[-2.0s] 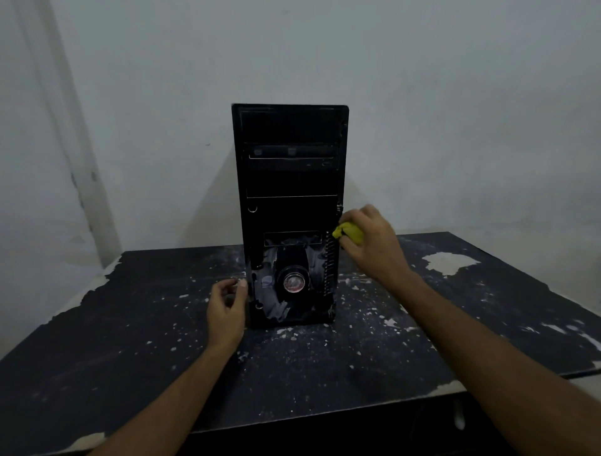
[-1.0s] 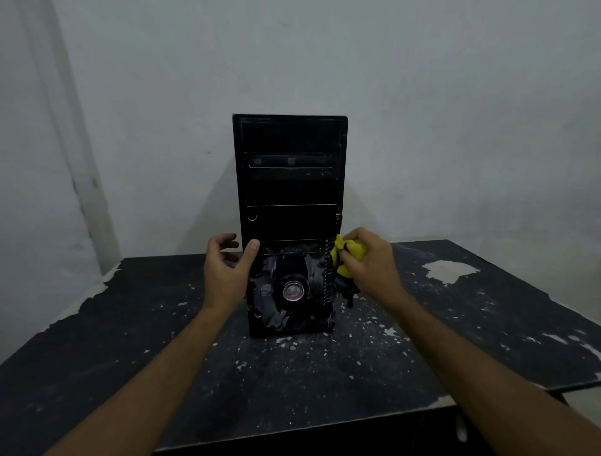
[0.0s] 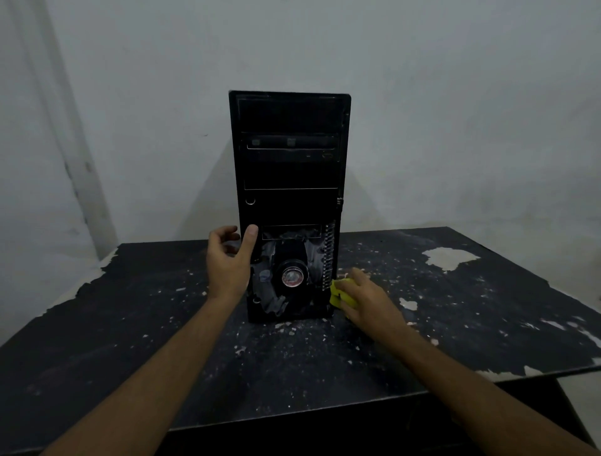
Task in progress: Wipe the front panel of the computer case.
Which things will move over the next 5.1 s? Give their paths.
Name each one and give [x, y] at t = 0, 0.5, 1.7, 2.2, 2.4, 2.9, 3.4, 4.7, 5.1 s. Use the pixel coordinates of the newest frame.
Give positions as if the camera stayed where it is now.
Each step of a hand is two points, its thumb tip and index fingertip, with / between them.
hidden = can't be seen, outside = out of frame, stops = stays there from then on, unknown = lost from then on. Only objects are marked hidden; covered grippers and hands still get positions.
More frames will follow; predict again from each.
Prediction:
yellow cleaning cloth: [341, 296] [339, 308] [346, 297] [326, 307] [325, 309] [315, 309] [298, 317] [285, 312] [258, 303]
left hand: [250, 231]/[238, 230] [239, 276]/[240, 271] [240, 279]/[234, 280] [240, 279]/[235, 281] [240, 280]/[236, 283] [242, 281]/[237, 283] [242, 281]/[241, 286] [239, 288]/[237, 317] [266, 310]/[254, 292]
right hand: [337, 302]/[335, 286] [337, 318]/[334, 306] [338, 285]/[341, 285] [320, 313]/[324, 301] [323, 311]/[327, 305] [315, 311]/[318, 305] [301, 324]/[305, 318] [281, 317]/[284, 306] [255, 332]/[255, 285]

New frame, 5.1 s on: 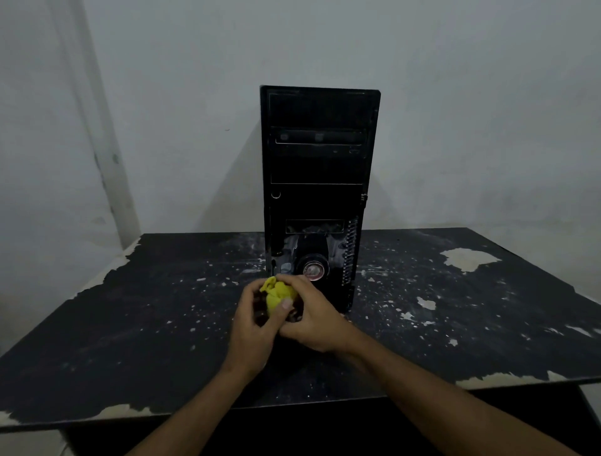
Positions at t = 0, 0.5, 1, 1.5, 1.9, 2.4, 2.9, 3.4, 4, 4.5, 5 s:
yellow cleaning cloth: [279, 295] [250, 283] [255, 272] [259, 287] [258, 293] [286, 301] [286, 289] [278, 300] [257, 281] [261, 296] [280, 254]
left hand: [288, 301]/[276, 284] [262, 284]/[248, 267] [267, 273]/[263, 264] [270, 289]/[268, 277] [271, 290]/[269, 280] [288, 304]/[289, 288] [285, 298]/[287, 276] [281, 305]/[280, 285] [265, 277]/[262, 273] [263, 304]/[265, 284] [282, 261]/[281, 241]
right hand: [276, 323]/[276, 278] [339, 278]/[333, 278] [357, 289]/[355, 289] stops

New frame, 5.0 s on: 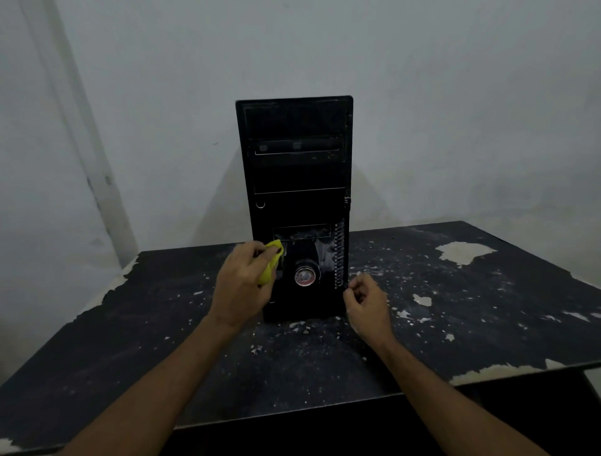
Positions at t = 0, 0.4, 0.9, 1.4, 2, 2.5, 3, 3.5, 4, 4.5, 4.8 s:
yellow cleaning cloth: [270, 262] [278, 257] [281, 256] [263, 305] [251, 302] [254, 301] [279, 275] [287, 259] [319, 283] [295, 286] [304, 284]
left hand: [273, 269]/[271, 249] [281, 262]/[278, 244] [285, 261]/[283, 243] [261, 312]/[266, 298] [255, 303]/[257, 292] [260, 301]/[261, 292] [275, 278]/[278, 257] [296, 261]/[292, 244] [301, 275]/[313, 268] [268, 281]/[257, 280] [269, 283]/[259, 282]
right hand: [348, 290]/[350, 292] [348, 290]/[351, 292] [348, 290]/[350, 292] [348, 291]/[350, 293] [349, 291]/[350, 292] [348, 291]/[350, 292] [348, 292]/[350, 293] [344, 286]/[346, 287] [314, 286]/[317, 259] [298, 299]/[297, 273] [314, 302]/[303, 274]

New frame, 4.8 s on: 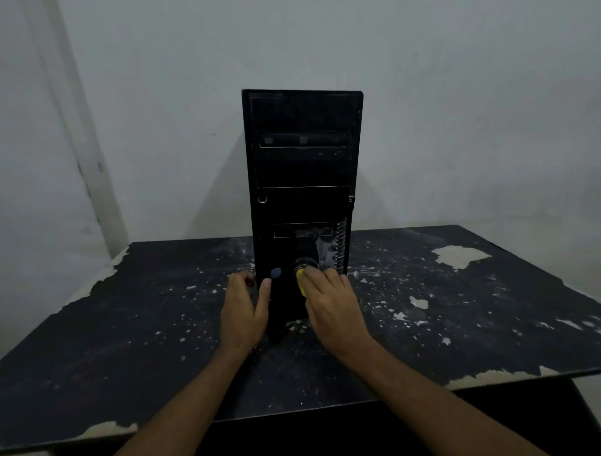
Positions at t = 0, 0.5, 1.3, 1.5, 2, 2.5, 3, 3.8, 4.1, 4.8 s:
yellow cleaning cloth: [302, 282] [308, 279] [320, 283] [317, 291] [331, 286] [328, 255] [316, 239] [272, 255] [285, 153] [340, 154]
left hand: [266, 280]/[256, 279] [265, 280]/[256, 277] [266, 281]/[257, 280] [267, 281]/[257, 279] [266, 281]/[256, 278] [265, 280]/[248, 276] [266, 279]/[250, 276] [255, 275]/[244, 277] [240, 275]/[242, 279] [232, 110]/[239, 92]
right hand: [311, 301]/[302, 272] [315, 299]/[312, 273] [318, 279]/[325, 255] [315, 293]/[318, 279] [330, 283]/[334, 273] [326, 250]/[328, 238] [314, 234]/[313, 219] [282, 260]/[272, 244] [262, 178]/[259, 145] [327, 178]/[328, 137]

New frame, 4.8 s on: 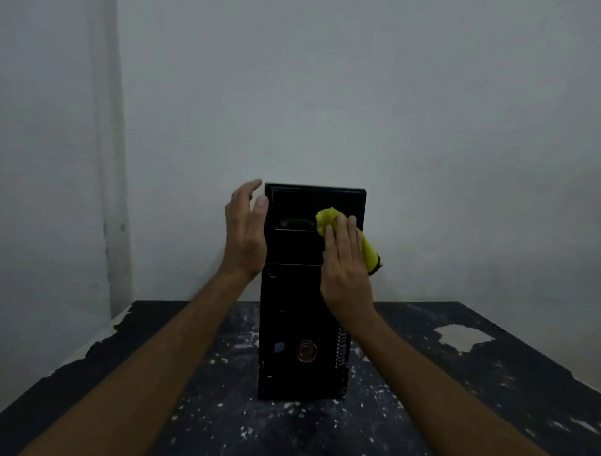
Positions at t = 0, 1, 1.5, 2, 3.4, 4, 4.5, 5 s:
yellow cleaning cloth: [346, 237] [335, 288] [276, 306] [329, 265] [391, 310] [421, 218] [394, 231] [368, 243]
black computer tower case: [309, 290] [309, 290] [309, 290] [324, 289] [352, 282] [359, 276] stops
left hand: [257, 200]/[264, 185] [261, 222]/[270, 178] [256, 219]/[272, 175] [296, 246]/[293, 178] [335, 229]/[328, 190] [323, 271]/[322, 259] [318, 315]/[316, 309] [366, 231]/[351, 222]
right hand: [333, 257]/[336, 223] [326, 312]/[309, 286] [283, 331]/[264, 322] [337, 293]/[327, 268] [378, 298]/[396, 269] [378, 214]/[381, 194] [361, 351]/[352, 334] [365, 233]/[361, 223]

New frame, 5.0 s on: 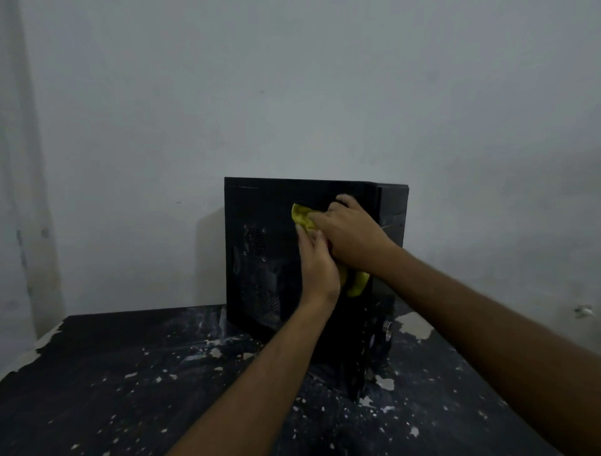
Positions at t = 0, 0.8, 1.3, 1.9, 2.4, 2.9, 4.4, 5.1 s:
yellow cleaning cloth: [324, 240] [290, 211] [264, 222] [252, 250] [232, 264] [329, 392] [293, 372] [233, 231]
left hand: [320, 227]/[305, 218] [311, 203]/[284, 189] [279, 211]/[257, 201] [272, 234]/[253, 220] [243, 265]/[229, 257] [372, 356]/[331, 331] [288, 354]/[280, 353] [232, 236]/[230, 223]
right hand: [320, 230]/[316, 219] [383, 184]/[369, 184] [370, 199]/[382, 179] stops

